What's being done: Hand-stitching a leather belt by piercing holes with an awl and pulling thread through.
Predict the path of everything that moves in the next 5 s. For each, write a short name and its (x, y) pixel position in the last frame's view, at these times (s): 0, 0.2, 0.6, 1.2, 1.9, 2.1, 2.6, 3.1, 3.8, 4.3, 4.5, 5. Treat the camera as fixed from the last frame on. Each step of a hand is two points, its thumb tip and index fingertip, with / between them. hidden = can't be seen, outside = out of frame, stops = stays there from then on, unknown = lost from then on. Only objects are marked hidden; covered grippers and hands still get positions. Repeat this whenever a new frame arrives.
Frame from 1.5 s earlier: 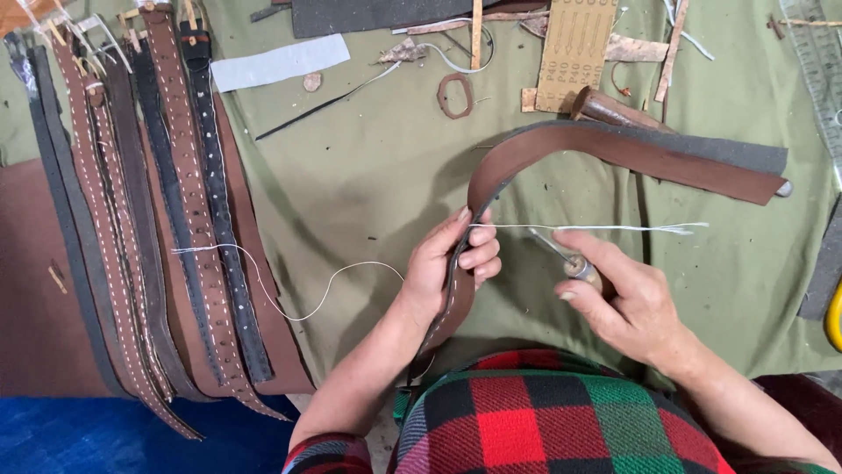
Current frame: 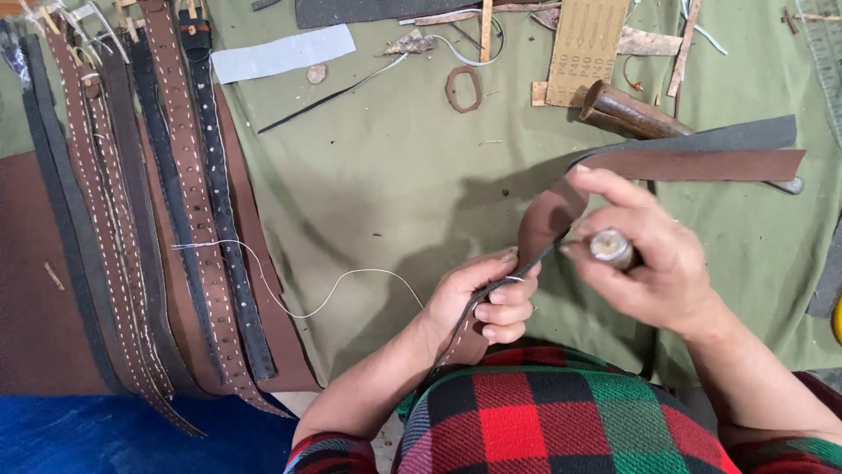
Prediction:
brown leather strap with grey backing: (542, 224) (545, 243) (555, 241) (552, 242) (540, 225) (537, 222) (534, 213) (536, 214) (539, 215) (538, 202) (548, 208) (553, 204)
wooden-handled awl: (609, 246) (598, 237) (586, 235) (604, 211) (591, 255) (582, 249) (537, 342) (591, 271) (587, 272) (557, 263) (538, 252) (538, 235)
white stitching thread: (513, 279) (528, 292) (526, 253) (532, 256) (538, 245) (536, 244) (491, 270) (492, 268) (497, 266) (510, 289) (518, 292) (520, 289)
left hand: (514, 261)/(533, 274) (525, 269)/(548, 288) (548, 305)/(516, 225) (516, 271)/(525, 239) (521, 271)/(522, 234) (524, 271)/(521, 233) (520, 247)/(520, 213) (519, 259)/(520, 222) (519, 259)/(519, 226) (490, 231)/(516, 231) (511, 233)/(529, 239) (523, 225)/(535, 228)
right hand: (573, 246)/(581, 225) (567, 248)/(568, 221) (583, 248)/(589, 228) (571, 247)/(600, 179) (558, 267)/(576, 233) (556, 254)/(568, 229) (541, 364)/(514, 314) (592, 294)/(580, 255) (586, 292)/(575, 257) (554, 279)/(545, 249) (532, 260)/(528, 239) (546, 242)/(530, 213)

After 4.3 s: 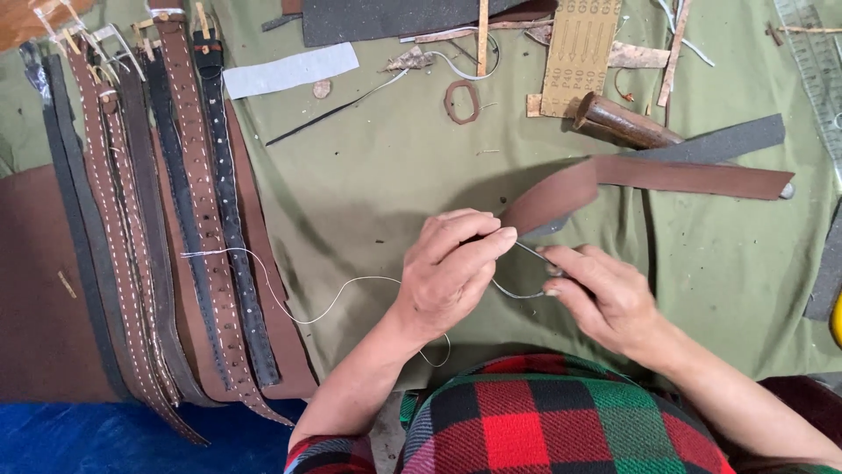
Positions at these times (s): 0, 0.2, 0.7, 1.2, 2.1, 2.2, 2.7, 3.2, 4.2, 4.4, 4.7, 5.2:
brown leather strap with grey backing: (533, 208) (541, 214) (547, 210) (569, 204) (578, 214) (578, 211) (587, 213) (585, 213) (601, 201) (599, 203) (597, 203) (590, 208)
wooden-handled awl: (554, 269) (536, 259) (536, 242) hidden hidden hidden hidden hidden hidden hidden hidden hidden
white stitching thread: (507, 292) (514, 294) (517, 292) (524, 292) (524, 288) (524, 287) (528, 282) (528, 280) (557, 282) (554, 281) (548, 283) (544, 281)
left hand: (488, 236)/(511, 236) (507, 237)/(524, 243) (519, 230)/(530, 233) (528, 237)/(543, 238) (543, 238)/(523, 260) (546, 231)/(523, 261) (546, 232)/(531, 261) (544, 229)/(540, 244) (573, 242)/(570, 239) (567, 252)/(565, 242) (559, 242)/(564, 239) (550, 248)/(553, 237)
right hand: (551, 284)/(542, 254) (530, 266)/(525, 246) (544, 249)/(527, 220) (548, 221)/(538, 201) (554, 225)/(548, 201) (555, 224)/(548, 201) (564, 221)/(548, 216) (563, 211)/(547, 225) (582, 204)/(549, 208) (579, 206)/(545, 207) (572, 209)/(540, 208) (557, 215)/(530, 216)

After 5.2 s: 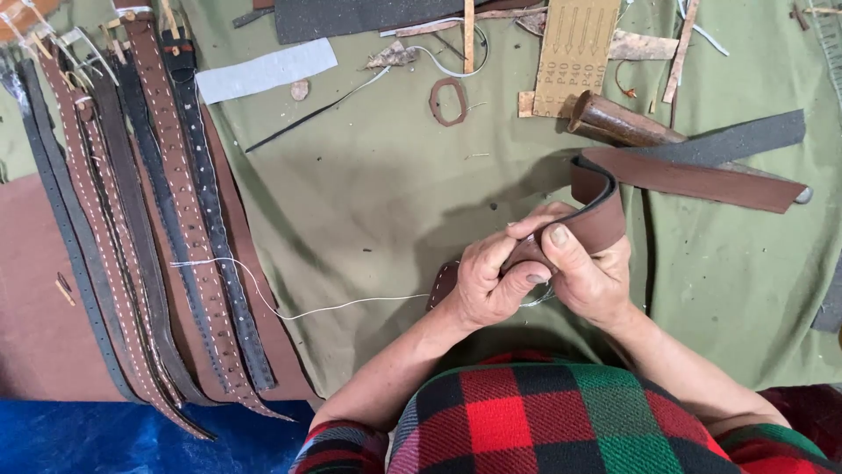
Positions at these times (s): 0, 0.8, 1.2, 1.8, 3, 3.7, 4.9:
brown leather strap with grey backing: (581, 226) (587, 226) (510, 203) (525, 208) (522, 213) (515, 209) (527, 211)
wooden-handled awl: hidden hidden (541, 288) (561, 273) (557, 283) (555, 285) (551, 296)
white stitching thread: (533, 302) (531, 302) (501, 269) (528, 293) stops
left hand: (539, 267)/(543, 254) (536, 257)/(539, 243) (476, 231)/(495, 225) (490, 239)/(494, 253) (494, 257)/(493, 261) (499, 254)/(499, 257) (498, 245)/(496, 256)
right hand: (545, 235)/(518, 234) (543, 228)/(522, 231) (560, 282)/(528, 306) (554, 292)/(572, 259) (561, 302)/(560, 279) (563, 295)/(554, 284) (566, 284)/(545, 311)

